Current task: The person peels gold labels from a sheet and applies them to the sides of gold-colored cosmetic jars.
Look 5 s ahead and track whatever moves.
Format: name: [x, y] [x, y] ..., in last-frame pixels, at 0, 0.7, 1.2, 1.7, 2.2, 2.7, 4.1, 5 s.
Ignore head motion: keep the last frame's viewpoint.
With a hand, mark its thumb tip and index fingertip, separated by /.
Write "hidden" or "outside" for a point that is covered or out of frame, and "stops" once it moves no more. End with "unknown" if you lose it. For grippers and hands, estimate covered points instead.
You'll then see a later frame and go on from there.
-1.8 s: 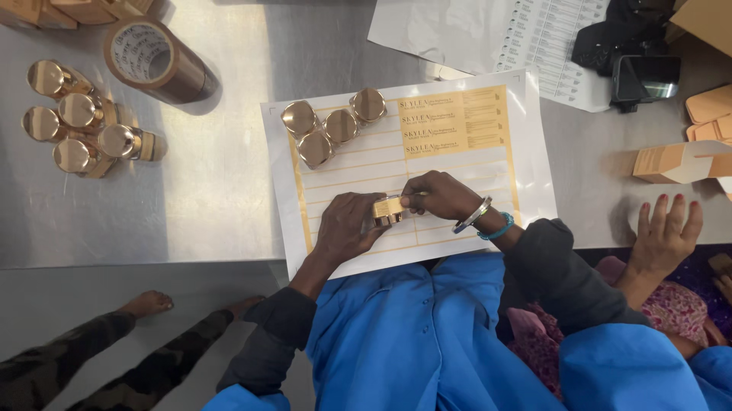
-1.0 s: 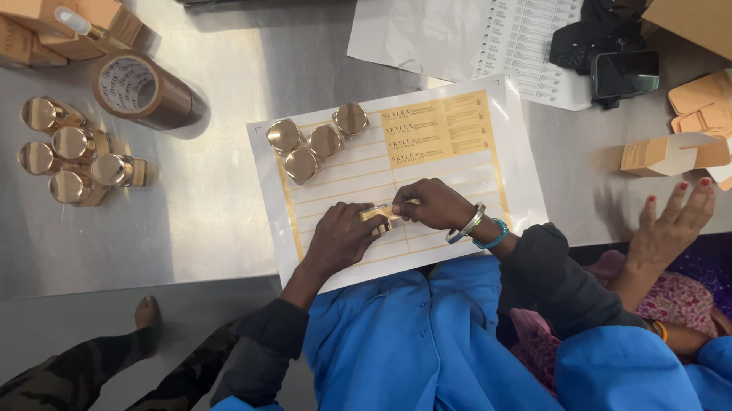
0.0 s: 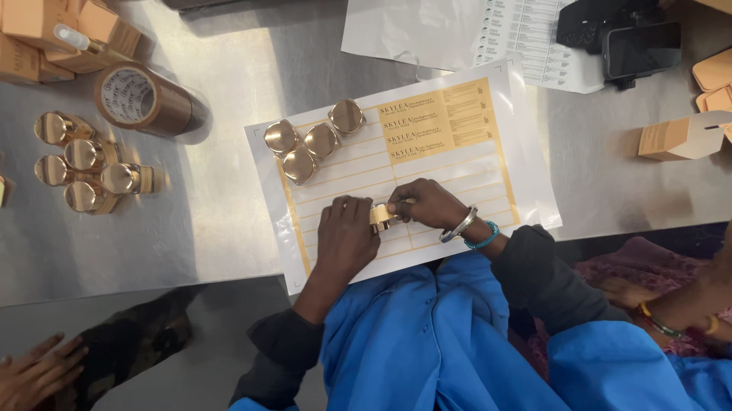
left hand: [376, 234]/[372, 202] [391, 231]/[378, 199] [386, 234]/[375, 204] [383, 233]/[374, 205] [386, 238]/[379, 202] [389, 228]/[384, 199] [381, 228]/[373, 197] [380, 228]/[373, 198]
right hand: [390, 208]/[392, 210] [401, 213]/[410, 210] [395, 209]/[409, 216] [397, 210]/[408, 217] [398, 206]/[399, 211] [405, 207]/[411, 209] [391, 207]/[408, 209] [394, 207]/[408, 207]

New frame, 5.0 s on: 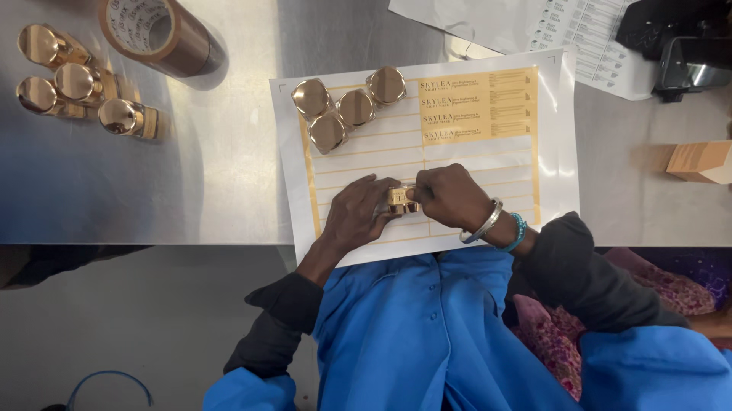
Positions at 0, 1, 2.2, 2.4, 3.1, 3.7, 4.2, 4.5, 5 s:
left hand: [394, 214]/[393, 183] [395, 221]/[393, 188] [404, 221]/[402, 187] [403, 222]/[400, 186] [412, 226]/[395, 185] stops
right hand: [410, 194]/[423, 196] [414, 195]/[423, 195] [409, 200]/[413, 192] [407, 201]/[410, 196] [409, 206]/[403, 199] [408, 196]/[405, 190] [403, 195]/[403, 188] [402, 186]/[406, 182] [408, 181]/[420, 177]

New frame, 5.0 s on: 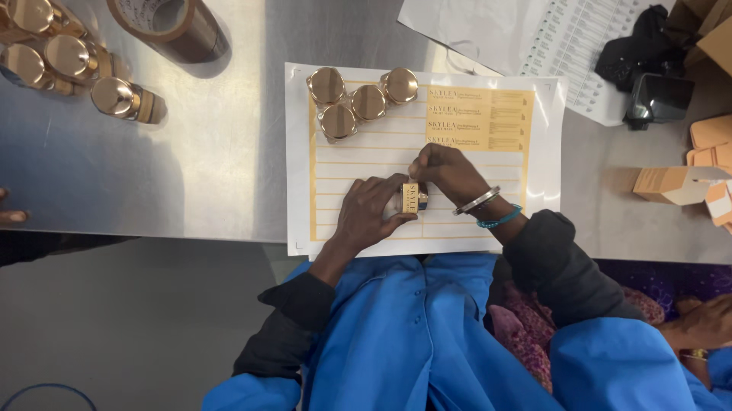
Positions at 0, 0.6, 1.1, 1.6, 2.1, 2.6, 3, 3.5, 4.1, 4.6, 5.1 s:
gold-lidded cosmetic jar: [412, 198] [411, 196] [407, 192] [411, 193] [410, 193] [411, 190] [421, 210] [423, 230] [416, 229] [253, 156] [132, 146]
gold label strip: [409, 196] [410, 195] [408, 192] [409, 192] [413, 194] [409, 190] [419, 209] [421, 230] [413, 228] [252, 156] [148, 149]
left hand: [415, 220]/[405, 178] [408, 215]/[406, 180] [404, 213]/[406, 178] [409, 209]/[401, 172] [411, 212]/[405, 177] [411, 210]/[401, 162] [413, 237]/[402, 182] [418, 241]/[404, 210] [393, 241]/[380, 207] [273, 160]/[233, 143] [166, 137]/[118, 146]
right hand: [413, 178]/[425, 175] [400, 215]/[410, 176] [405, 191]/[409, 183] [408, 206]/[408, 172] [418, 179]/[414, 177] [418, 194]/[412, 167] [431, 203]/[418, 177] [434, 196]/[414, 205] [432, 200]/[404, 223] [464, 210]/[439, 216] [473, 212]/[460, 215]

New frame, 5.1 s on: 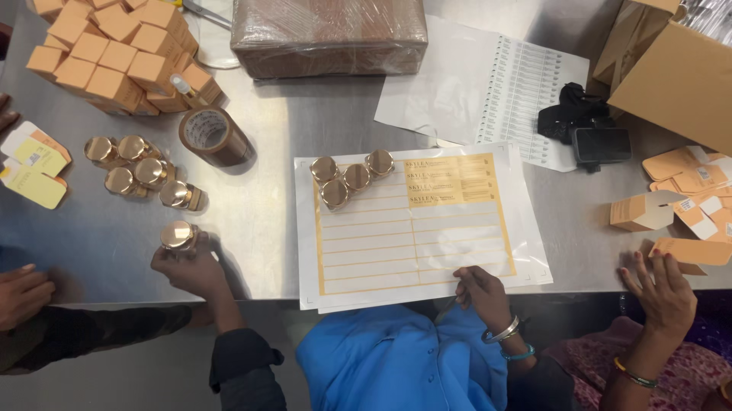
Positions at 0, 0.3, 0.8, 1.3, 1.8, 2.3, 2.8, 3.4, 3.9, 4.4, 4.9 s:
sheet of gold labels: [413, 223] [413, 223] [416, 214] [413, 223] [428, 226] [419, 227] [421, 226] [423, 226] [412, 222] stops
gold label strip: [450, 195] [450, 195] [450, 195] [450, 195] [450, 195] [455, 185] [449, 191] [490, 185] [586, 164] [432, 311] [447, 282]
left hand: [204, 234]/[169, 244] [227, 252]/[165, 273] [407, 316]/[409, 310] [409, 319]/[422, 308] [397, 273]/[410, 259] [393, 277]/[409, 267] [394, 274]/[412, 268] [402, 271]/[424, 268] [423, 279]/[459, 291] [440, 337]/[446, 286] [403, 285]/[395, 259]
right hand: [464, 271]/[455, 277] [459, 275]/[453, 275] [423, 292]/[413, 279] [419, 287]/[425, 280] [423, 306]/[429, 301] [411, 217]/[421, 198] [415, 216]/[425, 203] [507, 186]/[509, 181] [632, 204]/[623, 207] [461, 343]/[457, 331] [489, 293]/[486, 289]

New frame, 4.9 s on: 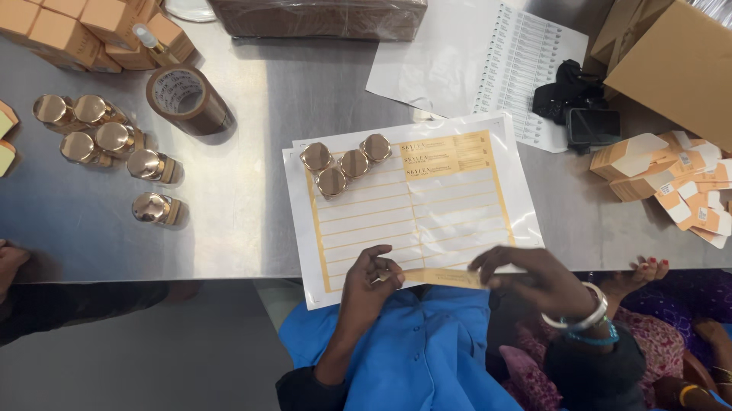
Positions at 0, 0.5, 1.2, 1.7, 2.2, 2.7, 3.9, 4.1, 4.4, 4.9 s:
gold label strip: [452, 277] [447, 265] [464, 237] [454, 239] [434, 238] [428, 238] [426, 240] [425, 243] [424, 242] [419, 250]
gold-lidded cosmetic jar: [331, 182] [331, 182] [348, 219] [380, 246] [381, 243] stops
left hand: [402, 277]/[393, 250] [406, 268]/[389, 242] [358, 226]/[330, 202] [392, 258]/[371, 223] [378, 257]/[372, 223] [372, 259]/[373, 224] [375, 249]/[372, 224] [374, 247]/[372, 225] [368, 245]/[373, 229] [374, 250]/[371, 224]
right hand: [493, 287]/[489, 283] [408, 281]/[400, 260] [468, 236]/[464, 230] [428, 238]/[426, 233] [404, 240]/[402, 237] [400, 240]/[398, 238] [398, 241]/[396, 238] [397, 243]/[395, 240] [395, 244]/[394, 241] [391, 248]/[393, 243]

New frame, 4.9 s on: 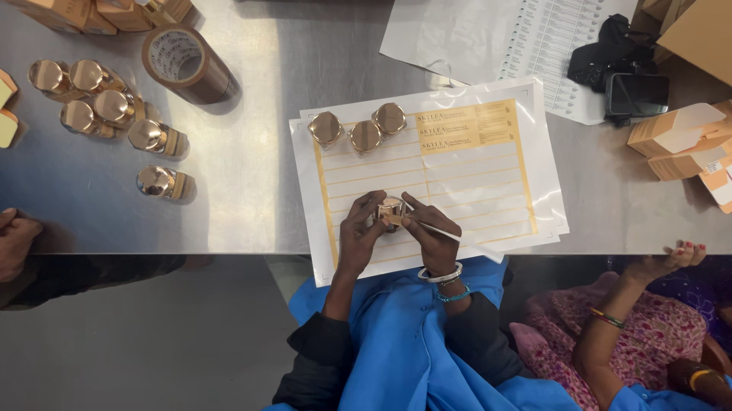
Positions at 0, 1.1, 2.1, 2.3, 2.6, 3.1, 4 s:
gold label strip: [437, 231] [435, 232] [427, 223] [433, 225] [439, 226] [438, 221] [434, 214]
left hand: [386, 221]/[384, 194] [381, 221]/[382, 196] [382, 224]/[380, 197] [373, 214]/[382, 199] [383, 217]/[384, 202] [380, 214]/[382, 205] [380, 217]/[379, 209]

